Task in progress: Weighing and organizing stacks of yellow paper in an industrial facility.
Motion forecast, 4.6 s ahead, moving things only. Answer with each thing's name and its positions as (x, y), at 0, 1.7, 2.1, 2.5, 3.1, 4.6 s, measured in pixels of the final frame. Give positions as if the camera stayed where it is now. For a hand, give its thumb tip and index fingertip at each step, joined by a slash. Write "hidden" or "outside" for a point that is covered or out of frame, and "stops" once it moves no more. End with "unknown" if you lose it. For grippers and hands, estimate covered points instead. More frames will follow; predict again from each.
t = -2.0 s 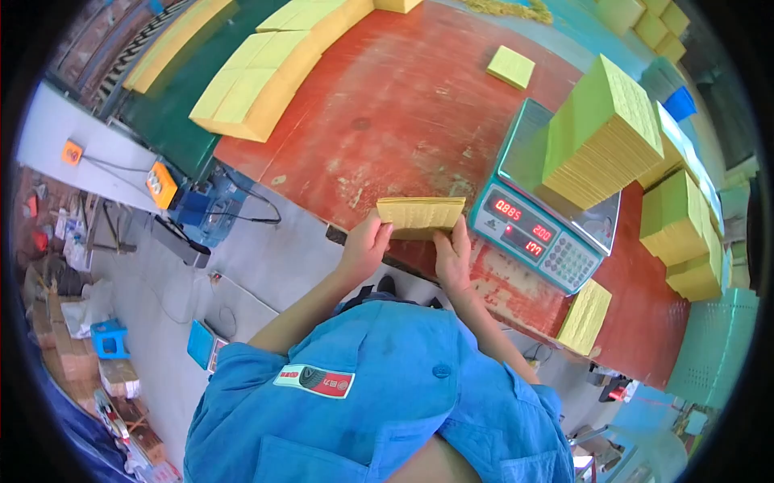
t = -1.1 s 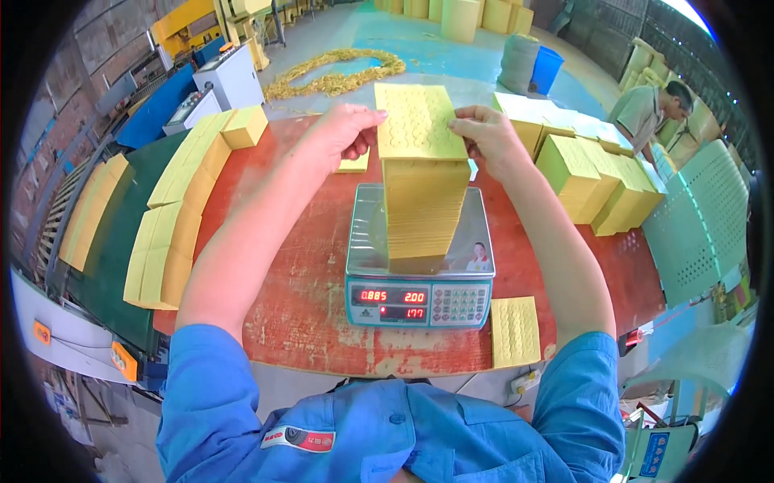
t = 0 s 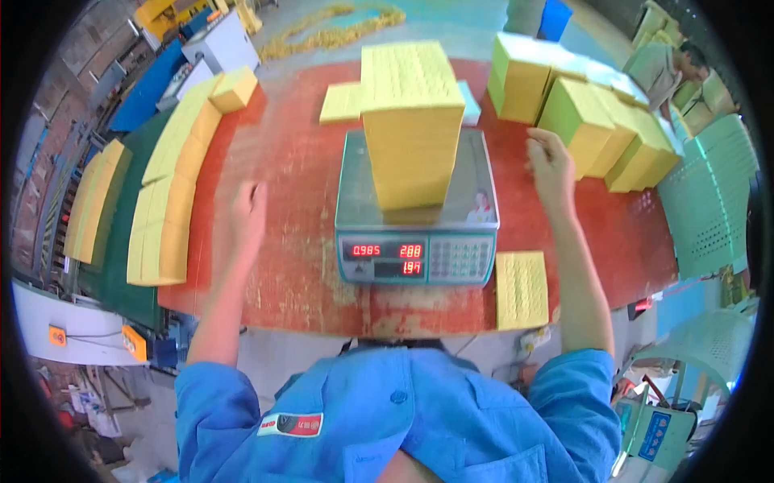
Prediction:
tall stack of yellow paper: (411, 135) (390, 136) (405, 145) (462, 164) (530, 118) (544, 118)
left hand: (264, 190)/(261, 187) (347, 85)/(354, 97) (356, 101)/(365, 115) (431, 128)/(445, 144) (516, 91)/(513, 106) (246, 284)/(244, 274)
right hand: (532, 144)/(531, 136) (433, 123)/(414, 127) (460, 213)/(455, 206) (468, 255)/(452, 234) (547, 170)/(530, 162) (376, 330)/(362, 318)

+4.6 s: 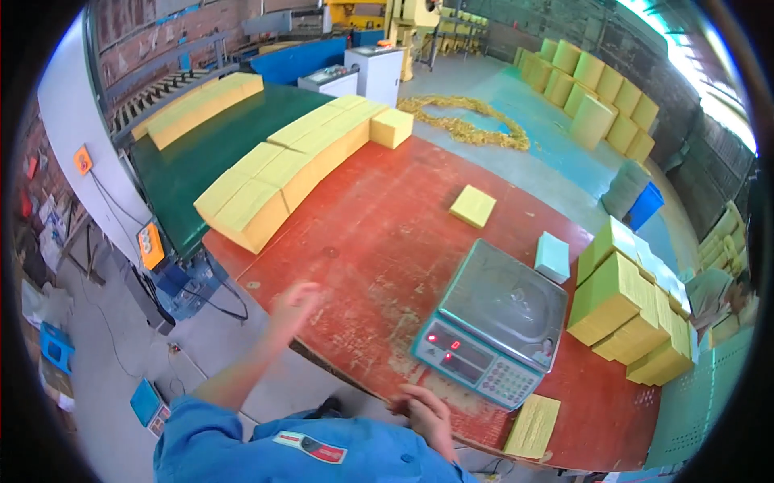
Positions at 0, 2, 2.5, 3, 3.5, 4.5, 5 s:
medium stack of yellow paper: (391, 127) hidden (405, 170) (357, 265) (342, 342) (334, 335) (365, 313)
right hand: (412, 403)/(405, 388) (315, 339)/(330, 324) (323, 329)/(335, 315) (320, 356)/(320, 346) (342, 403)/(348, 389) (338, 375)/(338, 360) (350, 369)/(385, 335)

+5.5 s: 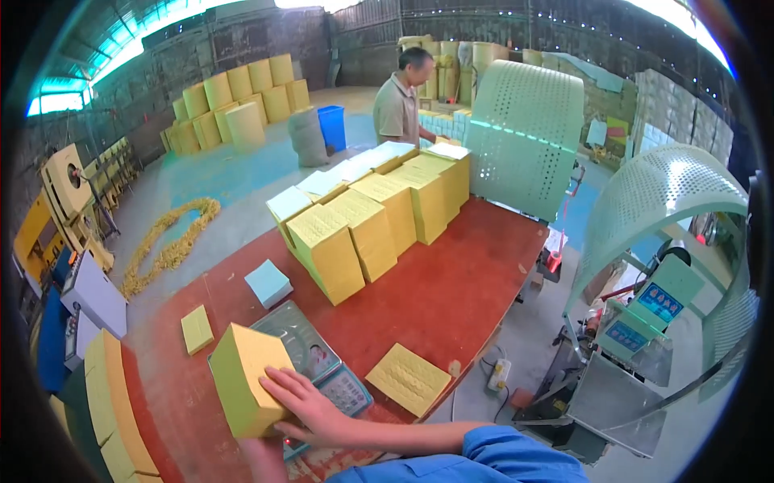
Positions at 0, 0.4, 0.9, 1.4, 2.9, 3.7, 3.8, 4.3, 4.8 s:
medium stack of yellow paper: (252, 380) (247, 347) (240, 363) (239, 385) stops
thin bundle of yellow paper: (409, 379) (409, 379) (409, 379) (409, 379) (436, 390) (339, 344) (264, 323) (244, 338) (246, 336)
left hand: (233, 398)/(246, 375) (228, 365)/(243, 340) (230, 393)/(254, 372) outside (421, 410)/(409, 399) (312, 396)/(307, 394) (241, 367)/(245, 372) (217, 359)/(221, 371) (220, 362)/(222, 374)
right hand: (279, 421)/(263, 377) (263, 375)/(241, 330) (261, 384)/(234, 345) (294, 376)/(268, 351) (462, 381)/(456, 380) (374, 365)/(366, 358) (303, 343)/(298, 337) (260, 335)/(260, 332) (265, 337)/(267, 328)

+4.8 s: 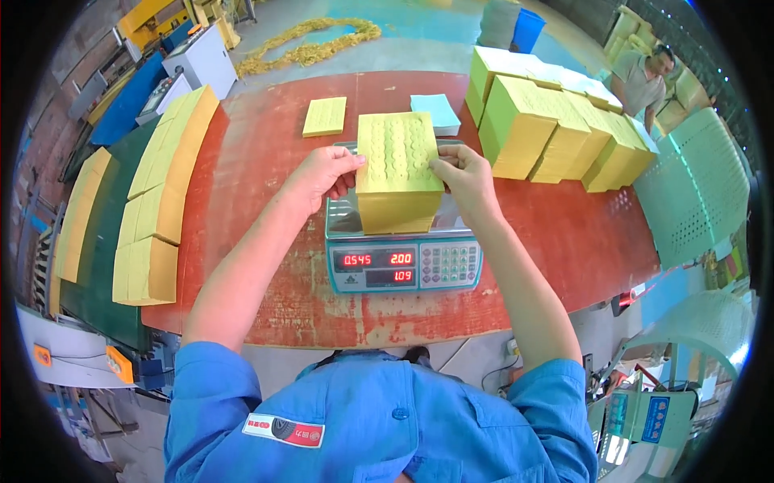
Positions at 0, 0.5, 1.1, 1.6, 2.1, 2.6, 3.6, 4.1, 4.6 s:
medium stack of yellow paper: (398, 203) (394, 184) (389, 178) (389, 178) (389, 178) (389, 178) (386, 176) (389, 180) (450, 209)
left hand: (363, 159)/(355, 174) (346, 132)/(367, 140) (243, 223)/(236, 211) (251, 315)/(238, 301) (250, 307)/(238, 295) (265, 225)/(265, 226) (345, 137)/(353, 145) (367, 134)/(375, 139) (435, 164)/(431, 161)
right hand: (432, 164)/(434, 157) (440, 167)/(439, 179) (528, 232)/(524, 235) (542, 286)/(544, 276) (540, 284)/(540, 275) (541, 287)/(542, 282) (537, 275)/(539, 269) (440, 181)/(437, 175) (490, 252)/(483, 249)

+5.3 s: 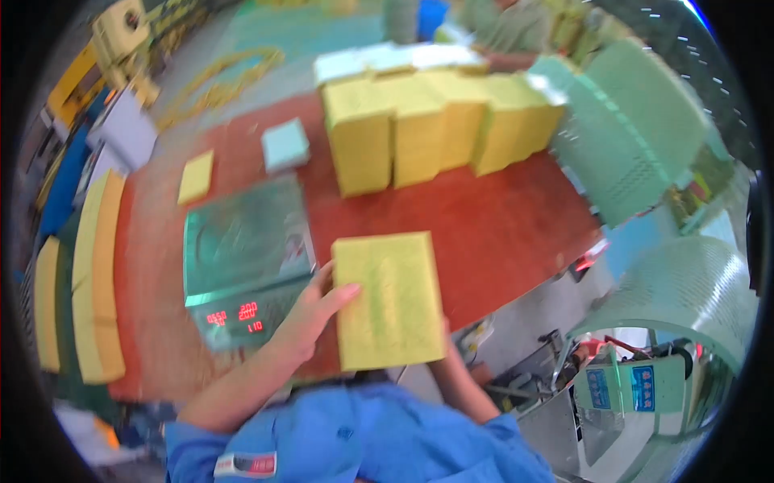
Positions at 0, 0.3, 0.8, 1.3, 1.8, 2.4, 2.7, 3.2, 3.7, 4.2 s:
medium stack of yellow paper: (387, 301) (396, 293) (381, 227) (389, 209) (332, 228) stops
left hand: (354, 284)/(357, 266) (364, 283)/(374, 283) (370, 234)/(359, 222) (294, 293)/(300, 276) (131, 417)/(134, 414) (123, 442)/(112, 436) (127, 443)/(117, 436) (124, 451)/(115, 441) (129, 453)/(117, 439) (107, 428)/(111, 422)
right hand: (423, 308)/(401, 303) (436, 295)/(411, 293) (415, 228)/(401, 227) (431, 215)/(426, 206) (266, 310)/(259, 307) (184, 363)/(180, 364) (192, 366)/(186, 364) (181, 371)/(176, 369) stops

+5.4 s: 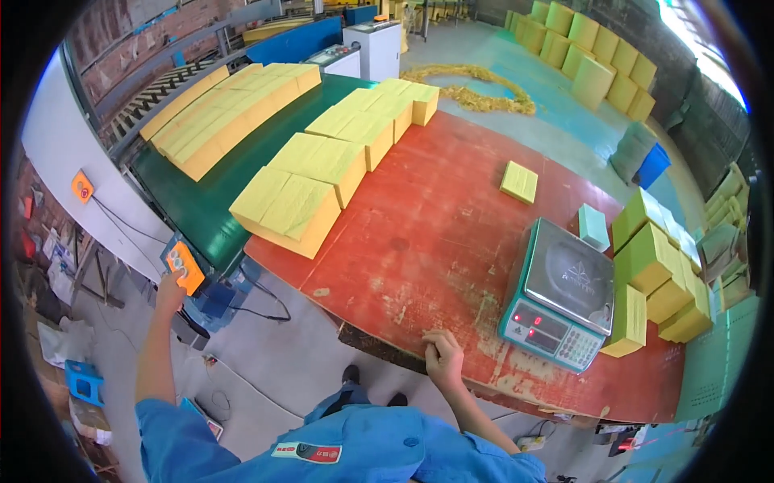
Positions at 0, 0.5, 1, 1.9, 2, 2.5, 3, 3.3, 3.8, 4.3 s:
left hand: (178, 292)/(178, 275) (180, 297)/(182, 279) (178, 291)/(180, 284) (254, 191)/(240, 175) (226, 211)/(216, 195) (188, 287)/(182, 277) (188, 289)/(186, 276) (190, 293)/(189, 280) stops
right hand: (430, 345)/(426, 340) (389, 314)/(384, 311) (353, 284)/(346, 279) (337, 208)/(336, 191) (340, 215)/(337, 199) (299, 287)/(290, 278) (229, 315)/(213, 298) (217, 308)/(202, 291) (226, 317)/(213, 299) (237, 311)/(228, 292)

